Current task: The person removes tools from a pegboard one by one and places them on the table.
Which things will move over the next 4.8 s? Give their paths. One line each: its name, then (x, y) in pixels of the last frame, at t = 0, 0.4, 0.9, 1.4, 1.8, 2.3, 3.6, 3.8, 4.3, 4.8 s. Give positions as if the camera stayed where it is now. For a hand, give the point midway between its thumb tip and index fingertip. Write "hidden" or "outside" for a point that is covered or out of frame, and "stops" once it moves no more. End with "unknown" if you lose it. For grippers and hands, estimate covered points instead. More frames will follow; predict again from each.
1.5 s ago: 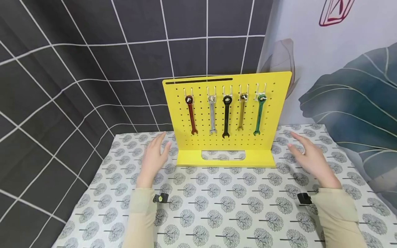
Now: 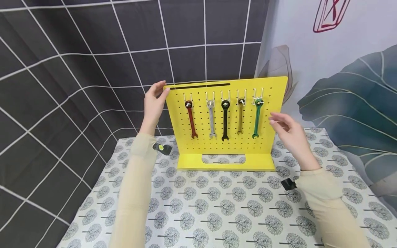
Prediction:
green wrench: (257, 118) (257, 118) (257, 118) (256, 120) (258, 122) (262, 120) (305, 109) (307, 115) (303, 129) (297, 143)
right hand: (275, 117) (267, 115) (263, 114) (260, 115) (261, 116) (265, 115) (309, 105) (311, 109) (306, 122) (299, 135)

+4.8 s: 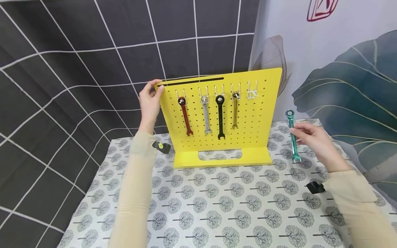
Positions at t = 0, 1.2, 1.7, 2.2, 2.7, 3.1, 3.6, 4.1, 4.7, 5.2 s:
green wrench: (293, 136) (282, 153) (280, 155) (279, 160) stops
right hand: (294, 128) (283, 144) (281, 149) (279, 154) (279, 156) (279, 156) (279, 149) (278, 132) (271, 121) (266, 117)

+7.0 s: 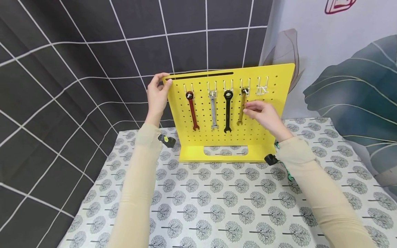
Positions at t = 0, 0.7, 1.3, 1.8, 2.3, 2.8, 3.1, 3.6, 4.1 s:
gold wrench: (243, 107) (242, 110) (244, 113) (245, 114) (248, 113) (250, 112) (253, 109) (266, 105) (288, 102)
right hand: (247, 107) (245, 109) (246, 110) (247, 112) (250, 110) (251, 109) (254, 107) (268, 103) (290, 100)

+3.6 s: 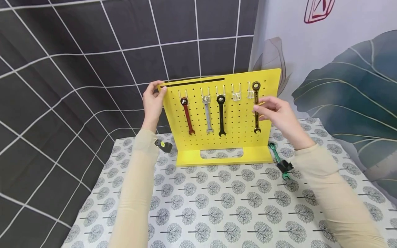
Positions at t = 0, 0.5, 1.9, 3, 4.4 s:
gold wrench: (256, 107) (276, 103) (301, 122) (295, 143) (291, 157)
right hand: (258, 105) (278, 101) (303, 120) (297, 140) (292, 151)

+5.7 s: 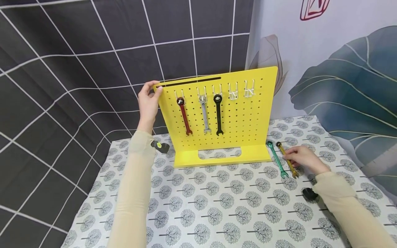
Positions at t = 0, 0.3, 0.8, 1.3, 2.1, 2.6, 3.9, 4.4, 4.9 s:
right hand: (287, 156) (288, 157) (288, 156) (290, 145) (276, 127) (258, 120) (227, 115) (220, 114) (220, 116)

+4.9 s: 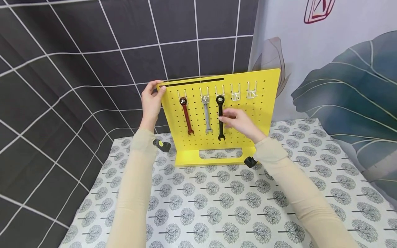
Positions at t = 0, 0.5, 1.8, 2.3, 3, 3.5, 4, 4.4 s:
black wrench: (221, 118) (221, 119) (220, 119) (222, 118) (248, 105) (275, 99) (298, 96) (309, 99)
right hand: (222, 117) (223, 117) (220, 117) (223, 116) (250, 103) (277, 96) (301, 94) (312, 97)

